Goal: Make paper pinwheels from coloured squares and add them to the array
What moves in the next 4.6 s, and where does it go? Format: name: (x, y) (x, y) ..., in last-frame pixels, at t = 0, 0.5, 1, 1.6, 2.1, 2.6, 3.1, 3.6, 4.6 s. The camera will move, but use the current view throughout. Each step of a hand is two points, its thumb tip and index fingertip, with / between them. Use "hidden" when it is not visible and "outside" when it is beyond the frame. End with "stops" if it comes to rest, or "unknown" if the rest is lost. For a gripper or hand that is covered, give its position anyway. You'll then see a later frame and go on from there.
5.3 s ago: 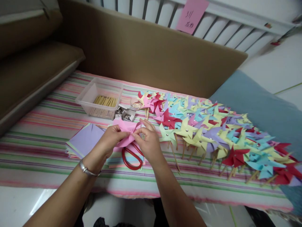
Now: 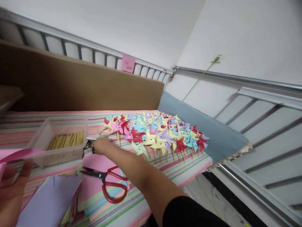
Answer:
pink paper pinwheel: hidden hidden (71, 154) (115, 154) (114, 154) (114, 155) (115, 154) (116, 156) (117, 158)
right hand: (97, 149)/(97, 150) (97, 150)/(96, 151) (108, 153)/(107, 156) (121, 157)/(121, 159) (121, 157)/(120, 159) (120, 157)/(120, 159) (121, 157)/(121, 158) (122, 157)/(124, 159) (122, 159)/(125, 161)

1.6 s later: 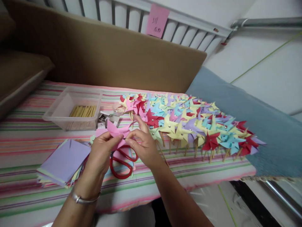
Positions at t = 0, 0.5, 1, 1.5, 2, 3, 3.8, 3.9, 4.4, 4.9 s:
pink paper pinwheel: (120, 134) (120, 134) (119, 135) (120, 135) (121, 137) (121, 140) (118, 138) (112, 136) (61, 150) (39, 156)
left hand: (125, 134)/(121, 136) (125, 135)/(124, 133) (124, 136)/(122, 135) (124, 136)/(123, 134) (126, 138)/(126, 135) (127, 142)/(125, 138) (122, 138)/(121, 137) (115, 136)/(114, 136) (57, 154)/(64, 153) (38, 159)/(42, 155)
right hand: (127, 139)/(126, 141) (127, 139)/(126, 141) (126, 140)/(125, 141) (127, 139)/(126, 141) (128, 140)/(130, 143) (127, 142)/(130, 145) (125, 141)/(131, 126) (129, 135)/(133, 125) (72, 111)/(68, 112) (57, 110)/(60, 108)

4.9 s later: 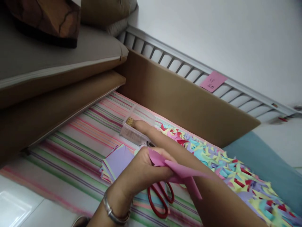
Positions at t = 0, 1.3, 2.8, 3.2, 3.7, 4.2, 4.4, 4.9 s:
pink paper pinwheel: (176, 170) (197, 191) (192, 191) stops
thin wooden stick: hidden (197, 182) (191, 182) (192, 182) (192, 183) stops
left hand: (179, 173)/(177, 170) (185, 182)/(201, 187) (189, 182)/(194, 185) stops
right hand: (131, 119)/(131, 118) (200, 183)/(195, 182) (193, 182)/(188, 181) (194, 183)/(189, 182) (194, 187)/(191, 182) (193, 192)/(190, 183) stops

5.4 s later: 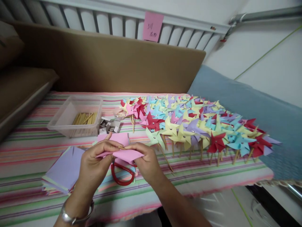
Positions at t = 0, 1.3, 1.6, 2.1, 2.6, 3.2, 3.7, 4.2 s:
pink paper pinwheel: (125, 155) (90, 137) (93, 138) (127, 114) (133, 112) (133, 114) stops
thin wooden stick: (124, 148) (114, 145) (116, 145) (133, 133) (135, 128) stops
left hand: (119, 151)/(120, 153) (95, 138)/(88, 136) (98, 137)/(93, 134) (99, 135)/(94, 129) (101, 137)/(96, 131) (100, 137)/(97, 133) (101, 138)/(97, 133) (98, 139)/(95, 134)
right hand: (134, 155)/(122, 150) (134, 148)/(128, 148) (127, 151)/(126, 153) (133, 140)/(134, 142) (135, 136)/(136, 136) stops

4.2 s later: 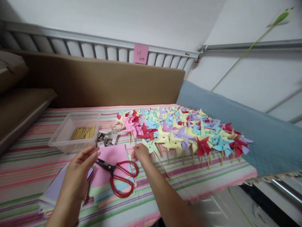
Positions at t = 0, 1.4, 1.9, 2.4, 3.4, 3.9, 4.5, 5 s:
purple paper square: (58, 185) (58, 185) (58, 185) (90, 156) (105, 147) (104, 150) (84, 143) (87, 147)
red-handled scissors: (116, 172) (116, 172) (116, 172) (116, 172) (116, 172) (113, 177) (127, 160) (130, 177)
right hand: (133, 147)/(133, 146) (92, 176)/(88, 175) (91, 169)/(96, 172) (106, 163)/(111, 164) (123, 173)/(122, 167) (123, 181)/(117, 168) (125, 171)/(125, 155) (122, 186)/(120, 178)

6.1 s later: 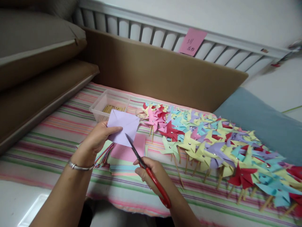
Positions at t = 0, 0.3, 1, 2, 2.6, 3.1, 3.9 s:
purple paper square: (123, 127) (123, 127) (123, 127) (114, 124) (146, 150) (147, 138) (115, 124)
red-handled scissors: (143, 165) (143, 165) (143, 165) (148, 165) (172, 144) (172, 144) (143, 165)
left hand: (124, 129)/(123, 125) (124, 129)/(123, 126) (124, 129)/(124, 126) (116, 126)/(115, 123) (145, 141)/(144, 140) (152, 142)/(149, 136) (118, 128)/(117, 124)
right hand: (134, 169)/(134, 166) (134, 170)/(134, 166) (133, 169)/(134, 168) (148, 174)/(142, 168) (159, 148)/(161, 140) (158, 145)/(162, 138) (136, 168)/(134, 166)

